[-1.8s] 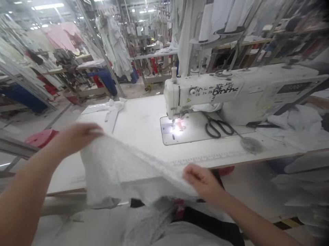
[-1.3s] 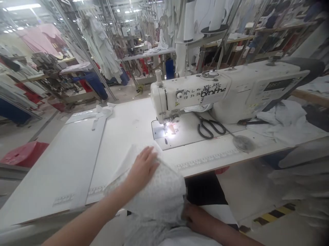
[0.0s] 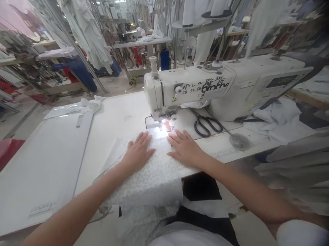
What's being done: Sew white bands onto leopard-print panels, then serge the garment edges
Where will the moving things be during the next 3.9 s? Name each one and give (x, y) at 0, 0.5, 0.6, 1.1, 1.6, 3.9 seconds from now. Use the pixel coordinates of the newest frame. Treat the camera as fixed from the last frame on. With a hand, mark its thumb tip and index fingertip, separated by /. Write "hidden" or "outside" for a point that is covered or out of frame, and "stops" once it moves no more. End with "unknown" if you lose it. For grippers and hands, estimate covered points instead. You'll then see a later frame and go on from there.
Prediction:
leopard-print fabric panel: (149, 171) (152, 171) (152, 171) (152, 171) (152, 171) (136, 165)
white fabric band: (206, 208) (193, 205) (194, 207) (160, 178) (171, 189) (167, 163)
right hand: (169, 154)/(168, 140) (203, 210)/(202, 212) (199, 207)/(198, 211) (180, 231)/(174, 234) (177, 227)/(178, 227) (172, 193)/(171, 199)

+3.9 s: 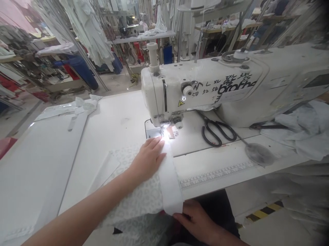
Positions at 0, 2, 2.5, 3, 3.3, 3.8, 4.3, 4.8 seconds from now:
leopard-print fabric panel: (131, 184) (126, 178) (128, 167) (128, 166) (127, 163) (122, 166) (125, 167) (125, 164)
white fabric band: (170, 178) (169, 179) (170, 174) (169, 174) (170, 177) (167, 185) (165, 170) (163, 167)
left hand: (164, 153)/(166, 143) (164, 162)/(166, 150) (163, 160)/(162, 147) (158, 169)/(159, 153) (160, 176)/(165, 164) (163, 190)/(167, 171) (158, 152)/(161, 141) (133, 147)/(131, 134)

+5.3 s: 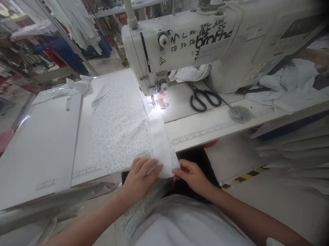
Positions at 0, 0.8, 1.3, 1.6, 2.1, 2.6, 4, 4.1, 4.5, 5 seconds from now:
leopard-print fabric panel: (119, 130) (123, 129) (123, 129) (123, 129) (123, 129) (120, 124) (119, 107) (117, 105) (117, 102) (118, 99)
white fabric band: (160, 137) (162, 134) (162, 133) (162, 134) (162, 132) (158, 140) (148, 109) (148, 107) (144, 99) (141, 95)
left hand: (154, 172)/(163, 168) (171, 176)/(180, 174) (174, 178)/(180, 175) (176, 178)/(180, 173) (176, 175)/(179, 173) (142, 148)/(143, 131) (149, 120)/(152, 112) (148, 116)/(151, 108) (149, 118)/(156, 115) (146, 111)/(153, 108)
right hand: (171, 170)/(172, 172) (177, 176)/(181, 183) (180, 177)/(180, 181) (186, 179)/(181, 182) (185, 173)/(179, 168) (177, 171)/(173, 175) (156, 117)/(157, 123) (155, 114)/(156, 120) (155, 114)/(154, 117) (157, 113)/(155, 113)

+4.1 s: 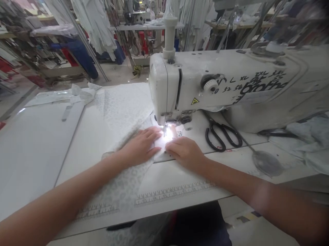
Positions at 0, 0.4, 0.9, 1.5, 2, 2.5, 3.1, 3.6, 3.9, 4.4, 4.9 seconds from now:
leopard-print fabric panel: (126, 130) (127, 126) (128, 122) (124, 123) (114, 153) (103, 153) (82, 139) (87, 137) (89, 135) (89, 135) (84, 133)
white fabric band: (160, 135) (158, 126) (155, 119) (152, 109) (145, 127) (85, 190) (67, 164) (82, 158) (84, 156) (85, 154) (71, 161)
left hand: (160, 147)/(163, 136) (161, 151)/(169, 147) (159, 141)/(166, 136) (155, 123)/(158, 124) (142, 137)/(141, 140) (72, 156)/(70, 151) (158, 126)/(155, 124) (160, 143)/(166, 138) (159, 142)/(165, 137) (160, 146)/(167, 142) (158, 140)/(165, 137)
right hand: (169, 147)/(168, 153) (169, 147)/(167, 149) (171, 146)/(168, 143) (217, 141)/(223, 132) (185, 163)/(180, 153) (121, 225)/(123, 178) (169, 159)/(166, 144) (171, 159)/(166, 144) (170, 158)/(167, 142) (171, 159)/(167, 142) (212, 140)/(215, 132)

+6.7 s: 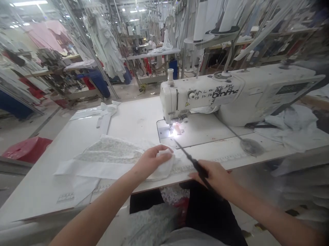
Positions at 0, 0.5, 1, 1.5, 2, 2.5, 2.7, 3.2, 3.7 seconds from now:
leopard-print fabric panel: (113, 152) (117, 152) (114, 152) (115, 152) (117, 155) (129, 193) (129, 192) (136, 198) (143, 245)
white fabric band: (105, 170) (110, 170) (108, 170) (108, 170) (111, 171) (190, 242) (171, 219) (171, 214) (124, 244)
black scissors: (197, 166) (183, 148) (192, 161) (213, 133) (220, 128) stops
left hand: (171, 156)/(169, 152) (175, 159)/(172, 158) (171, 158)/(169, 158) (162, 159)/(165, 155) (163, 160)/(168, 149) (203, 229)/(200, 215) (179, 193)/(179, 189) (179, 217)/(176, 207) (115, 232)/(116, 214)
right hand: (190, 173)/(204, 176) (177, 156)/(180, 154) (196, 174)/(204, 165) (212, 140)/(217, 138) (174, 161)/(176, 165) (199, 224)/(199, 197) (182, 188)/(184, 182) (181, 189)/(185, 201) (176, 213)/(179, 217)

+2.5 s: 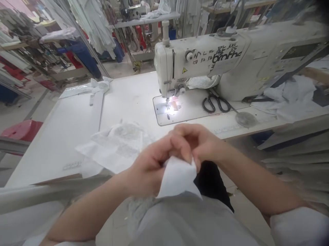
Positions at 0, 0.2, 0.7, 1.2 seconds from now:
leopard-print fabric panel: (121, 143) (123, 152) (131, 158) (142, 199)
white fabric band: (177, 178) (164, 173) (164, 170) (124, 194)
left hand: (189, 167)/(188, 160) (171, 153)/(171, 150) (171, 171)/(169, 166) (115, 185)/(115, 174)
right hand: (186, 164)/(188, 149) (174, 149)/(177, 145) (174, 151)/(177, 162) (170, 178)/(173, 180)

